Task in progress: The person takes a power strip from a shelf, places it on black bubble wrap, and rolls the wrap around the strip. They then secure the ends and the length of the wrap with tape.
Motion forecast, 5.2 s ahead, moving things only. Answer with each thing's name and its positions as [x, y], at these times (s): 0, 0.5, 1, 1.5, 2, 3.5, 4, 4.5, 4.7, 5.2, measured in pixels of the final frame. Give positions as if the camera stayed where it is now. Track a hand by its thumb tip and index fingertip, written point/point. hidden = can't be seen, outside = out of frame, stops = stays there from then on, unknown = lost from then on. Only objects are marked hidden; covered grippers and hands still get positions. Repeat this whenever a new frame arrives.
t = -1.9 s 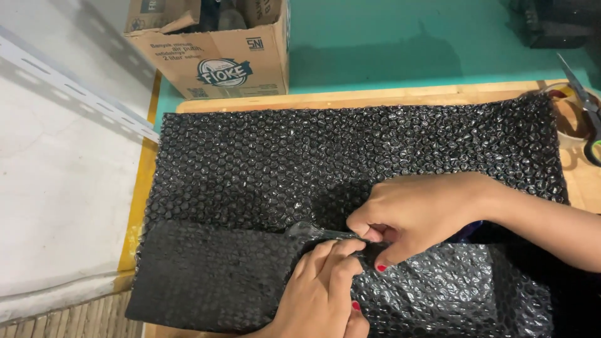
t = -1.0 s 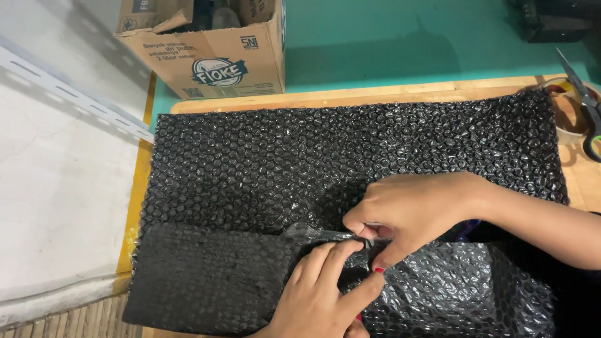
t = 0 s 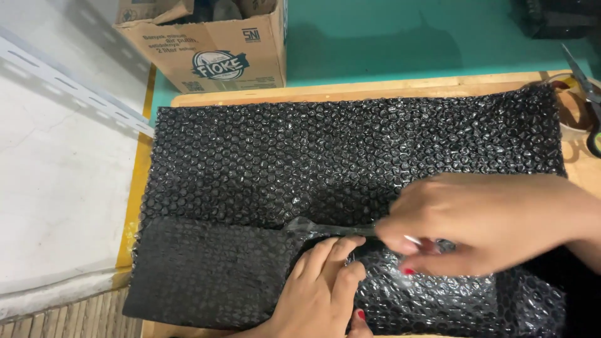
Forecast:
small piece of clear tape: [409, 253] [370, 247] [369, 245] [371, 246] [372, 247] [374, 261] stops
left hand: [360, 312]/[356, 275] [354, 315]/[365, 267] [354, 316]/[378, 262] [356, 314]/[378, 272] [356, 315]/[379, 272] [393, 325]/[378, 264] [365, 305]/[367, 263] [371, 309]/[364, 247] [369, 292]/[361, 241] [372, 292]/[354, 245]
right hand: [402, 278]/[427, 262] [385, 249]/[390, 235] [382, 257]/[384, 232] [373, 225]/[370, 234] [365, 230]/[367, 239] [393, 255]/[339, 222] [407, 276]/[358, 205] [416, 321]/[391, 250] [396, 260]/[366, 225] [385, 239]/[362, 249]

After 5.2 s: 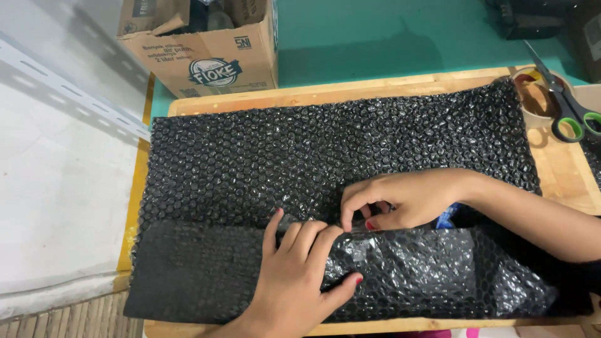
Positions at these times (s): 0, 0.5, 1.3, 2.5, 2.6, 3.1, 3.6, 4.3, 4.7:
cream power strip in clear plastic packaging: [366, 228] [366, 229] [362, 224] [364, 216] [364, 216] [364, 216] [364, 216] [364, 229] [366, 235]
left hand: [358, 274]/[340, 233] [359, 275]/[338, 232] [333, 269]/[323, 224] [173, 253]/[177, 250] [154, 253]/[157, 250] [111, 241]/[108, 223] [323, 317]/[317, 271] [362, 298]/[333, 233] [363, 297]/[329, 232]
right hand: [369, 226]/[348, 237] [376, 229]/[338, 219] [384, 260]/[348, 203] [510, 238]/[477, 192] [523, 230]/[492, 190] [546, 204]/[534, 178] [453, 272]/[425, 252] [367, 229]/[346, 237] [363, 233]/[344, 238]

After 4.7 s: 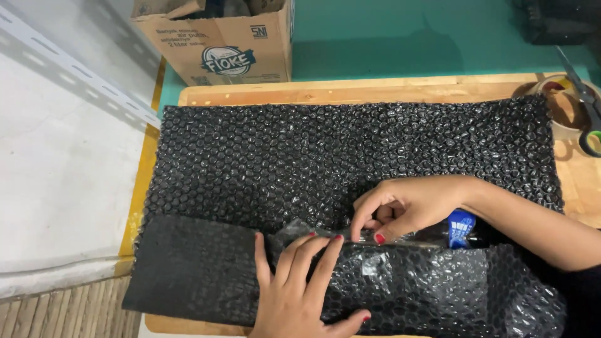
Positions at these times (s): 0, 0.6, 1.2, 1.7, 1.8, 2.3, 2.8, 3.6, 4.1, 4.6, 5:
cream power strip in clear plastic packaging: [374, 241] [371, 238] [380, 278] [375, 297] [375, 293] [376, 262] [374, 239] [372, 236] [375, 237] [378, 241] [377, 248]
small piece of clear tape: [370, 266] [370, 266] [370, 266] [370, 266] [370, 266] [370, 266] [370, 266] [370, 266] [366, 268] [376, 267] [388, 260]
left hand: [370, 309]/[340, 239] [372, 304]/[339, 231] [376, 316]/[337, 281] outside/[354, 326] outside/[354, 314] [335, 286]/[337, 292] [331, 249]/[329, 247] [328, 246]/[327, 244] [330, 245]/[326, 246] [332, 247]/[327, 248] [333, 250]/[329, 250]
right hand: [375, 242]/[354, 246] [399, 289]/[364, 222] [401, 326]/[388, 264] outside/[405, 327] outside/[403, 321] [413, 276]/[370, 286] [383, 249]/[359, 249] [369, 250]/[366, 253] [374, 257]/[373, 262] [371, 252]/[387, 267] [384, 249]/[398, 259]

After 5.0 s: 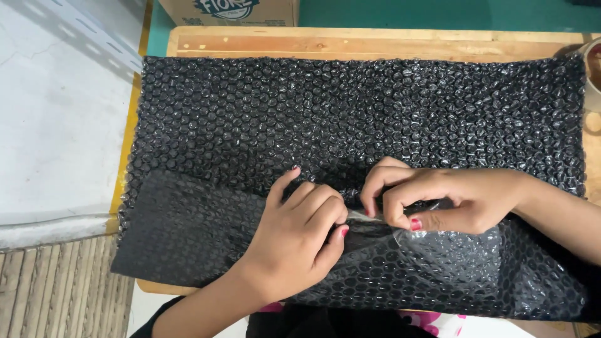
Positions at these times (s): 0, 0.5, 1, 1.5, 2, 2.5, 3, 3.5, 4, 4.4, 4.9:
black bubble wrap sheet: [357, 176] [357, 177] [357, 175] [372, 175] [372, 179] [368, 176] stops
cream power strip in clear plastic packaging: [383, 222] [388, 219] [384, 216] [389, 217] [391, 219] [387, 210] [388, 205] hidden hidden hidden hidden
small piece of clear tape: [406, 238] [423, 217] [464, 176] [596, 174] [525, 179] [482, 184] [476, 136] [480, 137] [476, 129] [470, 123] [455, 123]
left hand: [341, 225]/[337, 224] [338, 224]/[336, 227] [335, 220]/[333, 227] [426, 267]/[427, 223] [424, 238]/[422, 228] [414, 221]/[409, 220] [407, 219]/[390, 211] [330, 199]/[316, 201] [308, 191]/[300, 202] [309, 199]/[294, 208] [436, 275]/[431, 213]
right hand: [403, 225]/[417, 236] [420, 209]/[431, 212] [485, 167]/[484, 173] [518, 246]/outside [465, 254]/[527, 196] [465, 225]/[488, 200] [464, 213]/[484, 149] [467, 210]/[488, 149] [464, 205]/[485, 141] [458, 200]/[478, 135] [450, 206]/[460, 139]

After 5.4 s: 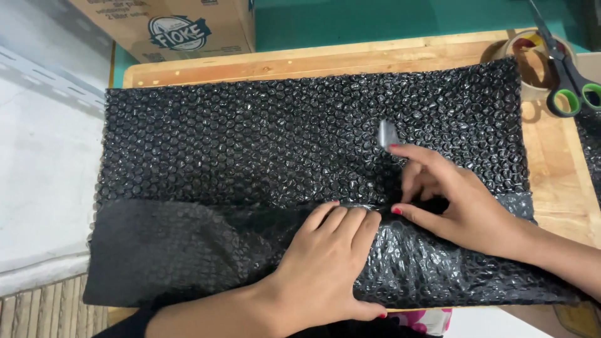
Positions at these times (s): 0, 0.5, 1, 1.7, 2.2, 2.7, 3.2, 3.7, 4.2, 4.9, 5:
small piece of clear tape: [388, 134] [389, 212] [384, 213] [384, 212] [380, 212] [379, 208] [382, 212] [383, 210] [377, 208] stops
left hand: [386, 313]/[374, 214] [403, 321]/[365, 218] [366, 277]/[362, 220] [366, 271]/[365, 228] [370, 256]/[368, 224] [366, 260]/[373, 225] [373, 258]/[373, 225] [383, 257]/[377, 223] [373, 234]/[381, 222] [377, 239]/[386, 222] [371, 232]/[387, 220]
right hand: [400, 211]/[392, 152] [404, 202]/[394, 210] [390, 212]/[372, 208] [395, 223]/[381, 204] [393, 221]/[377, 202] [390, 222]/[370, 206] [394, 219]/[370, 200] [398, 221]/[368, 204] [392, 222]/[361, 206] [371, 194]/[362, 191] [368, 191]/[358, 190]

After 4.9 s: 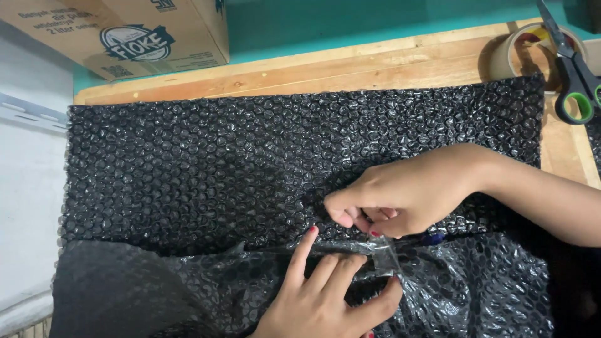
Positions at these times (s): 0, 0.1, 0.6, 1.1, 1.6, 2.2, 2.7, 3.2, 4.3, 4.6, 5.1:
black bubble wrap sheet: [302, 216] [301, 217] [303, 216] [306, 216] [306, 218] [305, 216] [304, 217] [306, 217] [306, 221] [308, 233] [296, 278]
left hand: [382, 301]/[393, 280] [375, 291]/[394, 279] [372, 282]/[395, 275] [366, 277]/[380, 262] [371, 276]/[378, 264] [371, 275]/[376, 265] [360, 276]/[368, 261] [354, 275]/[364, 259] [372, 337]/[361, 266] [322, 336]/[312, 284] [184, 325]/[196, 274]
right hand: [375, 236]/[365, 235] [372, 233]/[361, 233] [377, 248]/[380, 249] [377, 256]/[378, 255] [375, 265]/[392, 257] [431, 228]/[397, 244] [410, 280]/[374, 261] [394, 335]/[378, 262] [417, 320]/[369, 237] [429, 337]/[377, 252] outside/[356, 276]

